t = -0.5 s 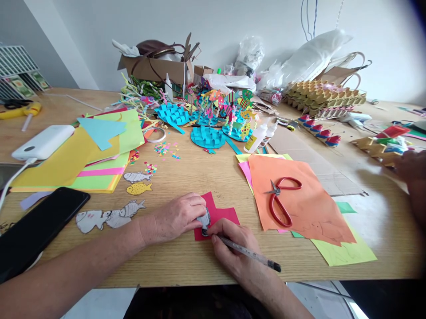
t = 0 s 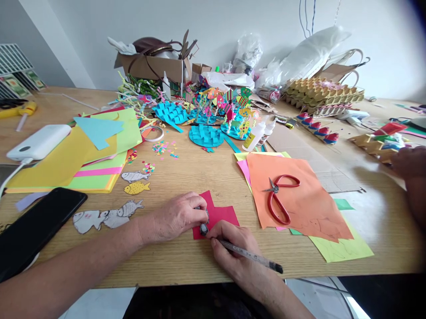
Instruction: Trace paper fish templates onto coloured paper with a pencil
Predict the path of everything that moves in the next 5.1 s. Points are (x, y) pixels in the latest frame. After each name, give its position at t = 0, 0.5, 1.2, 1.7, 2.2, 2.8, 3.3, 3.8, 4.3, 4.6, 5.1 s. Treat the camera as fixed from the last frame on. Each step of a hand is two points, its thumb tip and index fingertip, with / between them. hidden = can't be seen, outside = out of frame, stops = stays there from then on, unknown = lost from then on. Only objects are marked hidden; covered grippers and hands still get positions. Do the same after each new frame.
grey pen with black ends: (247, 254) (252, 253) (252, 246) (251, 244) (248, 245) (246, 242) stops
right hand: (215, 239)/(210, 248) (220, 240)/(216, 248) (225, 237)/(219, 244) (224, 234)/(219, 241) (221, 232)/(215, 237) (220, 232)/(213, 237) (222, 231)/(216, 236) (224, 230)/(218, 235) stops

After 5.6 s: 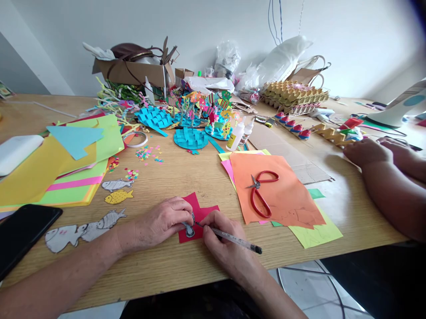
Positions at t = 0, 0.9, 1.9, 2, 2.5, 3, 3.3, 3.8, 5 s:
grey pen with black ends: (230, 237) (227, 233) (224, 228) (224, 228) (226, 231) (225, 226) (223, 221) (222, 221) (218, 210)
white paper fish template: (189, 225) (189, 225) (189, 226) (189, 225) (188, 218) (187, 217) stops
right hand: (208, 227)/(202, 233) (207, 225)/(200, 229) (205, 221)/(199, 225) (205, 220)/(199, 223) (204, 219)/(198, 222) (202, 214)/(196, 217) (201, 212)/(195, 215) (199, 211)/(194, 214) (194, 205)/(189, 207)

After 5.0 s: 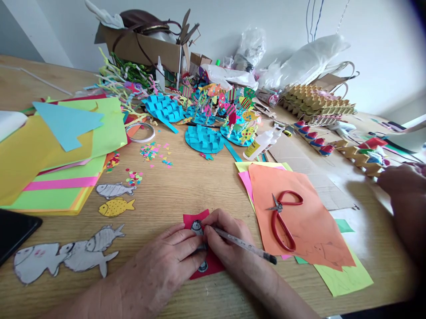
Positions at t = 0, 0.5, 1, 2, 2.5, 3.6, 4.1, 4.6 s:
grey pen with black ends: (240, 243) (241, 242) (241, 245) (238, 242) (238, 244) (237, 243) (233, 247) (233, 250)
left hand: (205, 260)/(210, 258) (204, 264)/(208, 257) (205, 263)/(210, 257) (205, 263)/(208, 258) (204, 265)/(207, 260) (196, 266)/(205, 255) (188, 263)/(203, 251) (182, 258)/(203, 251)
right hand: (209, 229)/(203, 232) (209, 229)/(203, 233) (210, 230)/(204, 235) (206, 229)/(200, 233) (206, 232)/(200, 235) (206, 230)/(200, 234) (205, 236)/(199, 239) (206, 242)/(200, 245)

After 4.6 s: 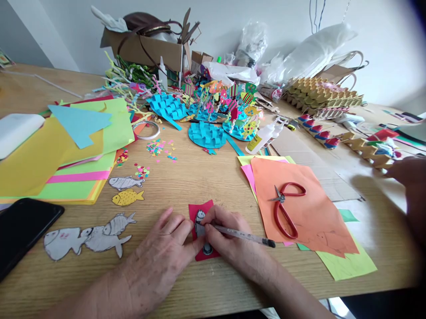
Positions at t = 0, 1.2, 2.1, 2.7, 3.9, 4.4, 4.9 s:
grey pen with black ends: (236, 233) (236, 233) (238, 236) (239, 239) (268, 251) (246, 254) (239, 252)
left hand: (189, 243)/(209, 237) (188, 243)/(209, 238) (189, 241)/(206, 238) (188, 242)/(205, 239) (199, 240)/(210, 245) (195, 226)/(207, 237) (192, 226)/(205, 238)
right hand: (211, 227)/(205, 229) (210, 230)/(204, 232) (212, 233)/(206, 237) (212, 236)/(207, 240) (231, 229)/(227, 233) (215, 246)/(209, 247) (211, 244)/(205, 245)

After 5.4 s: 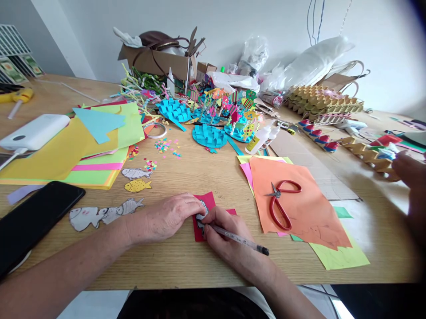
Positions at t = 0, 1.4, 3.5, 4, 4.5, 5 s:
grey pen with black ends: (233, 237) (270, 234) (237, 263) (249, 239) (244, 231) (267, 236)
white paper fish template: (201, 217) (205, 219) (193, 245) stops
left hand: (194, 212)/(206, 223) (197, 215)/(202, 228) (173, 240)/(187, 243) (175, 213)/(192, 215) (180, 214)/(199, 211) (184, 227)/(197, 230)
right hand: (210, 229)/(205, 229) (232, 225)/(230, 230) (225, 236)/(216, 228) (231, 225)/(222, 221) (228, 217)/(223, 209) (243, 212)/(231, 206)

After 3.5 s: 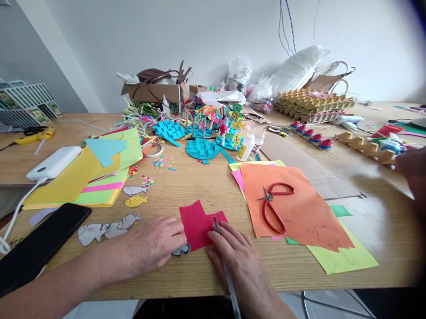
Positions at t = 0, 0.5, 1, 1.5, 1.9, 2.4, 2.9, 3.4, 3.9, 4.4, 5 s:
grey pen with black ends: (226, 269) (238, 244) (235, 237) (250, 238) (251, 244) (230, 234) (229, 254) (225, 248) (221, 248) stops
notched red paper piece: (202, 226) (204, 216) (205, 217) (204, 222) (203, 220) (205, 217) stops
left hand: (167, 250)/(181, 252) (169, 223)/(185, 225) (174, 224)/(192, 220) (175, 236)/(189, 239) (180, 258)/(197, 238) (184, 253)/(196, 238) (189, 244)/(200, 234) (189, 247)/(200, 234) (189, 241)/(201, 231) (192, 238)/(202, 230) (191, 237)/(202, 230)
right hand: (214, 242)/(206, 235) (221, 231)/(213, 229) (219, 224)/(214, 217) (227, 217)/(217, 213) (231, 221)/(223, 221) (219, 219)/(211, 214) (217, 239)/(208, 233) (215, 235)/(207, 232) (211, 234)/(201, 233) stops

